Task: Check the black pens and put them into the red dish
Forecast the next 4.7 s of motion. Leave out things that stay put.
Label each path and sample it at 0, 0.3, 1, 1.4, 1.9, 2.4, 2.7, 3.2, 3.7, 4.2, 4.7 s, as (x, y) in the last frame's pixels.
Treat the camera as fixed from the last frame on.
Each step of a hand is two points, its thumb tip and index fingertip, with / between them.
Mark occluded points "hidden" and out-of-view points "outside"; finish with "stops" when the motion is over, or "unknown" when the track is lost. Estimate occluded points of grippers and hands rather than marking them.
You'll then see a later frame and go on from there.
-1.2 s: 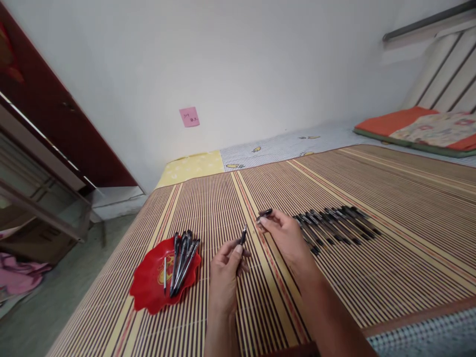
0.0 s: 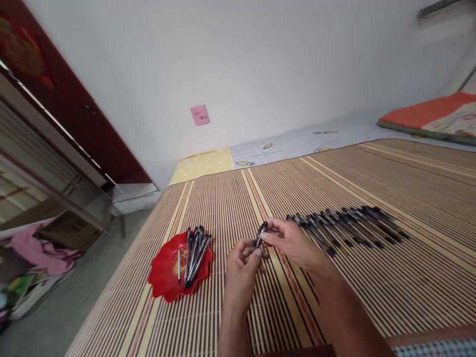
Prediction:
black pen: (257, 243) (251, 243) (193, 252) (190, 249) (192, 256) stops
black pen: hidden hidden hidden hidden hidden hidden hidden hidden (280, 234) (249, 242) (232, 254)
black pen cap: (263, 229) (257, 230) (198, 236) (195, 236) hidden hidden hidden hidden hidden hidden hidden
left hand: (264, 247)/(259, 245) (253, 246)/(253, 246) (195, 255)/(195, 250) (188, 253)/(188, 248) (190, 256)/(191, 249) (222, 238)/(224, 258) (237, 238)/(235, 258) (237, 239)/(234, 254) (242, 239)/(241, 251) (244, 240)/(243, 235) (229, 238)/(227, 242)
right hand: (259, 234)/(263, 236) (257, 235)/(257, 233) (258, 236)/(256, 233) (258, 237)/(255, 236) (256, 239)/(253, 237) (243, 263)/(247, 265) (270, 245)/(271, 250) (298, 237)/(298, 239) (291, 242)/(288, 242) (254, 251)/(251, 248) (284, 230)/(281, 234)

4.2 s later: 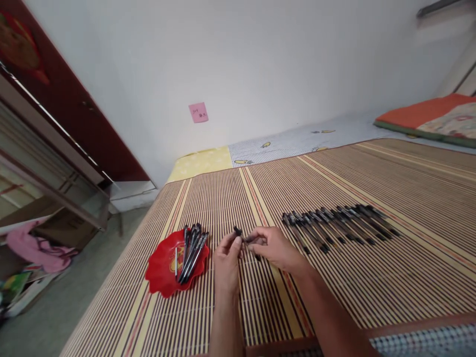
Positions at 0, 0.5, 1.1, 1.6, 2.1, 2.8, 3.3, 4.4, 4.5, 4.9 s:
black pen: (246, 239) (229, 250) (234, 250) (234, 240) (243, 243) (246, 245) (259, 252) (261, 258) (259, 257) (249, 263)
thin black pen refill: hidden hidden (284, 228) (249, 221) (263, 228) (272, 226) (284, 216) (280, 227) (275, 229) (253, 238)
left hand: (241, 237)/(240, 232) (226, 235)/(224, 239) (232, 234)/(230, 236) (252, 240)/(249, 238) (263, 247)/(260, 247) (258, 243)/(263, 244) (263, 244)/(276, 245) (266, 252)/(276, 263) (264, 251)/(274, 258) (251, 244)/(263, 253)
right hand: (250, 248)/(248, 244) (280, 228)/(278, 231) (292, 234)/(292, 237) (249, 229)/(253, 231) (271, 210)/(267, 209) (278, 207)/(282, 207) (302, 197)/(305, 198) (292, 206)/(289, 202) (283, 211)/(279, 209) (255, 237)/(249, 238)

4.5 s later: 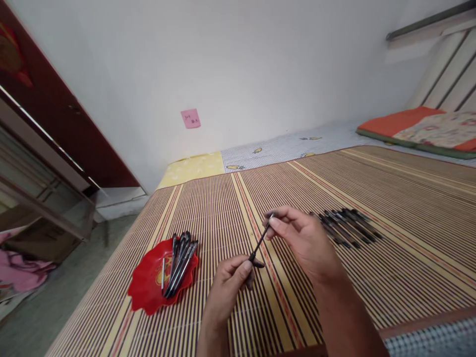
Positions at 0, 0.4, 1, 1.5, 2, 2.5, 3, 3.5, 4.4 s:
black pen: (248, 267) (236, 274) (229, 265) (236, 269) (243, 266) (241, 268) (234, 256) (227, 253) (234, 254)
thin black pen refill: (262, 238) (240, 247) (230, 236) hidden hidden hidden hidden hidden hidden
left hand: (252, 261)/(263, 267) (239, 254)/(251, 262) (232, 246)/(239, 255) (242, 253)/(248, 264) (247, 254)/(254, 263) (245, 251)/(253, 260) (246, 251)/(249, 251) (236, 252)/(234, 247) (236, 248)/(238, 246)
right hand: (269, 219)/(266, 217) (242, 246)/(237, 248) (246, 234)/(237, 235) (243, 240)/(238, 239) (243, 240)/(243, 244) (245, 236)/(241, 236) (239, 235)/(245, 239) (231, 233)/(234, 239) (266, 234)/(267, 232)

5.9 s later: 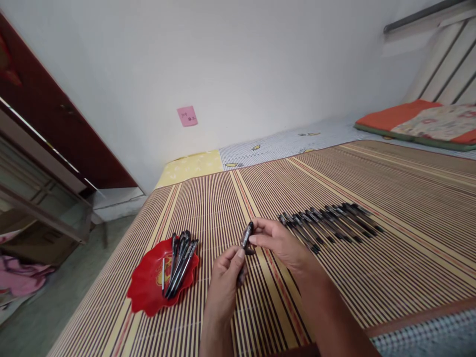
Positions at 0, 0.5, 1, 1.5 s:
black pen: (243, 251) (235, 246) (171, 258) (173, 257)
black pen cap: (248, 232) (239, 232) (172, 246) (174, 245)
left hand: (244, 248)/(248, 258) (235, 247)/(236, 252) (165, 264)/(168, 260) (169, 267)/(172, 260)
right hand: (248, 239)/(249, 235) (238, 240)/(238, 238) (236, 242)/(235, 243) (235, 244)/(235, 243)

